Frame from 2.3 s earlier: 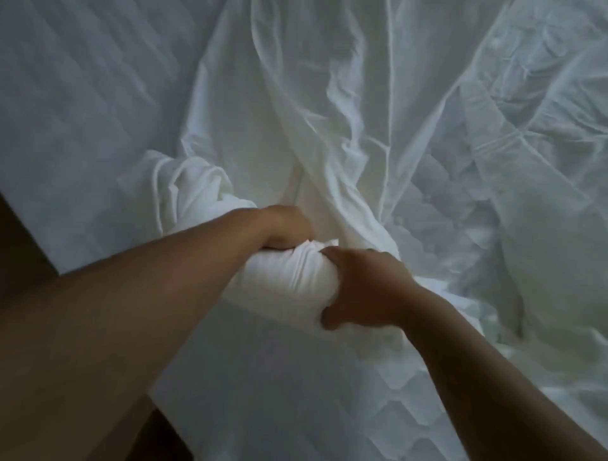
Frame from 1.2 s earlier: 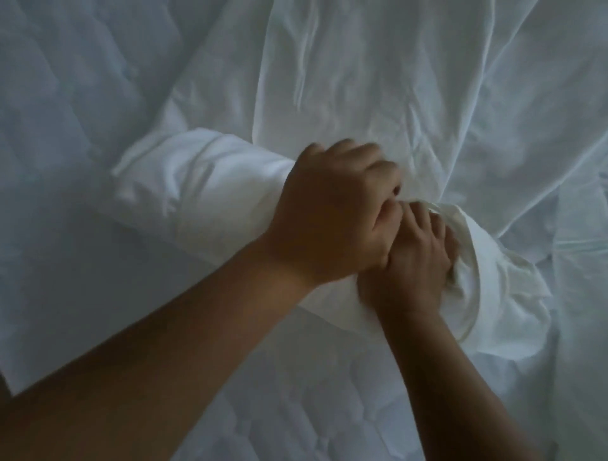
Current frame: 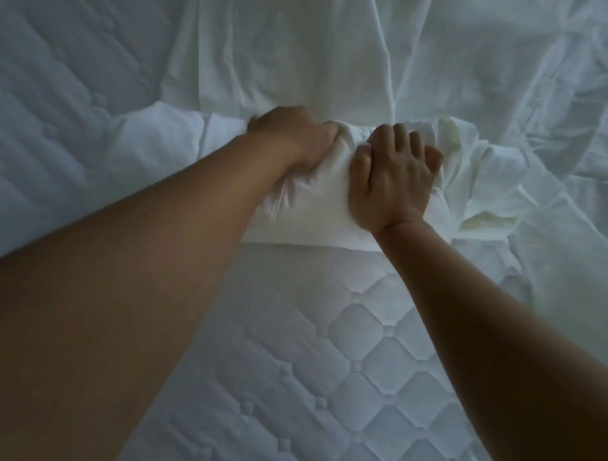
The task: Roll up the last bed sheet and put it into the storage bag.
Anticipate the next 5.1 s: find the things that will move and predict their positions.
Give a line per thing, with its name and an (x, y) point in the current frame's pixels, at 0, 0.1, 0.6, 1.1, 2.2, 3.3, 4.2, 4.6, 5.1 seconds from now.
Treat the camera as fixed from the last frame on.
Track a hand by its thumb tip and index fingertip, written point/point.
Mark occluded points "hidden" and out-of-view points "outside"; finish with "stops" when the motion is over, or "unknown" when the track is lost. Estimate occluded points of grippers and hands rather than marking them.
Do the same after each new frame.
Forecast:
white bed sheet: (323, 176) (322, 193) (331, 179) (332, 240) (358, 216) (381, 205) (351, 312) (361, 307) (362, 306)
left hand: (328, 116)/(307, 133) (330, 135)/(310, 148) (313, 232)/(326, 132) (297, 276)/(316, 211) (379, 179)/(362, 167) (379, 236)/(395, 149) (303, 268)/(220, 198) (297, 239)/(229, 203) (293, 232)/(268, 221)
right hand: (364, 145)/(371, 153) (366, 169)/(372, 175) (348, 130)/(358, 131) (330, 190)/(353, 193) (404, 165)/(403, 166) (407, 138)/(394, 159) (367, 248)/(380, 254) (393, 242)/(383, 247) (397, 250)/(388, 251)

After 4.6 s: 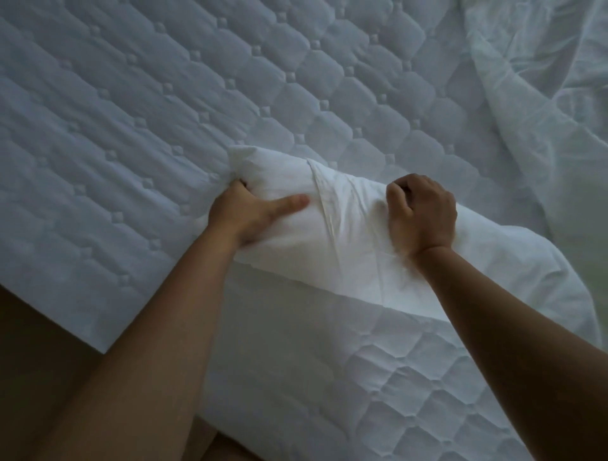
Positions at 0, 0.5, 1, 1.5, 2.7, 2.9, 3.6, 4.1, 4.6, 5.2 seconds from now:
white bed sheet: (380, 247) (382, 247) (393, 246) (352, 228) (348, 229) (354, 233) (358, 299) outside outside outside
left hand: (313, 198)/(253, 187) (309, 195)/(288, 195) (415, 226)/(370, 192) (393, 216)/(349, 174) (327, 194)/(242, 155) (297, 191)/(219, 175) (291, 263)/(277, 259) outside unknown
right hand: (395, 185)/(390, 194) (401, 192)/(395, 197) (456, 223)/(480, 212) (464, 221)/(448, 231) (453, 235)/(430, 233) (449, 236)/(435, 234) (485, 321)/(448, 304) outside unknown

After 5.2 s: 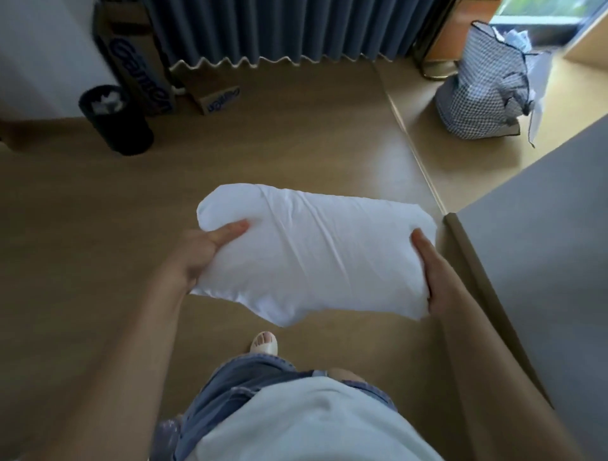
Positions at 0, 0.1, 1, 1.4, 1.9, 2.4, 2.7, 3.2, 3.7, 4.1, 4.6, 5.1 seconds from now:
white bed sheet: (313, 252) (328, 229) (434, 104) (467, 58) (519, 39) (545, 26) (528, 46) (481, 74) (492, 47) (492, 47) (492, 47) hidden
left hand: (251, 218)/(235, 231) (275, 178)/(258, 195) (426, 41)/(409, 55) outside/(448, 16) outside/(502, 4) outside/(522, 5) (526, 11)/(504, 23) (495, 72)/(483, 76) (511, 51)/(502, 56) (507, 8)/(498, 15) (484, 14)/(472, 24) (439, 33)/(431, 45)
right hand: (412, 227)/(394, 240) (426, 208)/(412, 223) (511, 84)/(493, 97) (537, 39)/(517, 57) (576, 22)/(563, 44) (592, 5)/(577, 31) (568, 31)/(555, 51) (513, 68)/(511, 83) (521, 47)/(517, 51) (517, 0)/outside outside (436, 9)/(426, 19)

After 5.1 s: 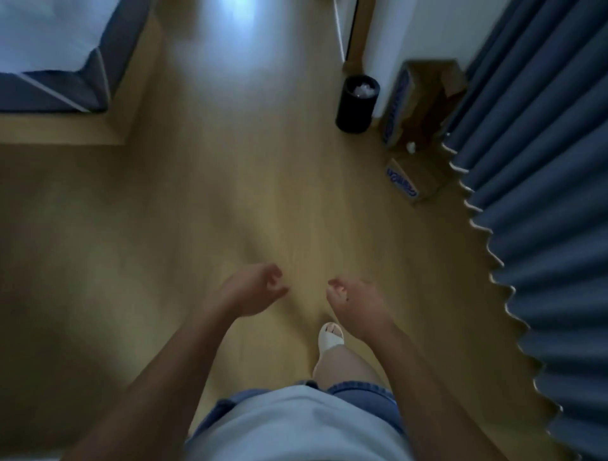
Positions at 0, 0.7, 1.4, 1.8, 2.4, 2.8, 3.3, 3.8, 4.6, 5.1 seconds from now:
white bed sheet: hidden hidden outside outside outside outside (78, 21) (98, 44) (88, 3) outside
left hand: (286, 287)/(277, 280) (210, 120)/(204, 125) outside/(180, 6) outside outside outside outside outside outside outside
right hand: (328, 283)/(326, 276) (241, 109)/(242, 117) outside outside outside outside outside outside outside outside

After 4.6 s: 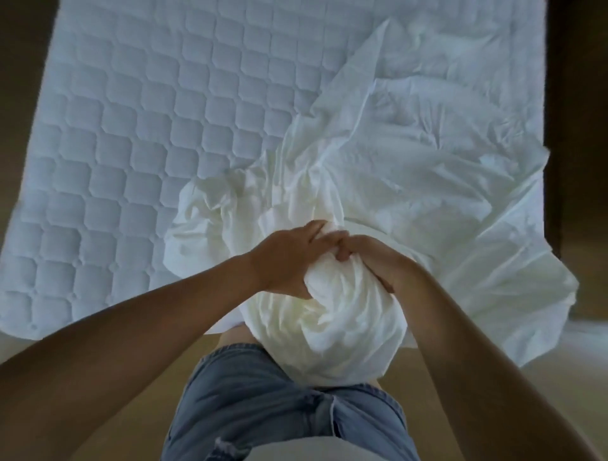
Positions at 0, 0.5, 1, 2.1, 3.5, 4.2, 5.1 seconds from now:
white bed sheet: (371, 228) (391, 208) (383, 195) (391, 205) (392, 259) (347, 267) (381, 286)
left hand: (323, 300)/(344, 227) (368, 246)/(361, 247) (333, 283)/(367, 187) (318, 271)/(332, 215) (341, 284)/(330, 249) (320, 265)/(342, 231) (401, 263)/(397, 249)
right hand: (333, 256)/(324, 253) (363, 277)/(363, 196) (349, 226)/(337, 235) (342, 231)/(352, 186) (357, 291)/(363, 271) (310, 298)/(342, 245) (404, 276)/(420, 268)

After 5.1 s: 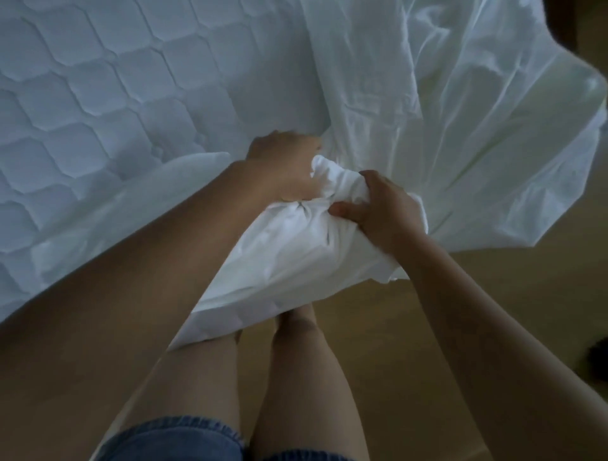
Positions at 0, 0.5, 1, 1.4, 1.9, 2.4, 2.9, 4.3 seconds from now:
white bed sheet: (351, 195) (310, 196) (111, 237) (23, 284) (99, 254) (271, 200) (308, 201) (105, 219)
left hand: (319, 185)/(311, 164) (271, 242)/(285, 169) outside/(9, 244) outside (30, 243)/(7, 225) (238, 246)/(243, 202) (238, 281)/(255, 190) (21, 256)/outside
right hand: (330, 203)/(356, 175) (286, 256)/(317, 164) (86, 292)/(97, 194) outside/(57, 242) (92, 293)/(139, 253) (241, 214)/(257, 202) (292, 243)/(312, 189) (146, 259)/(131, 212)

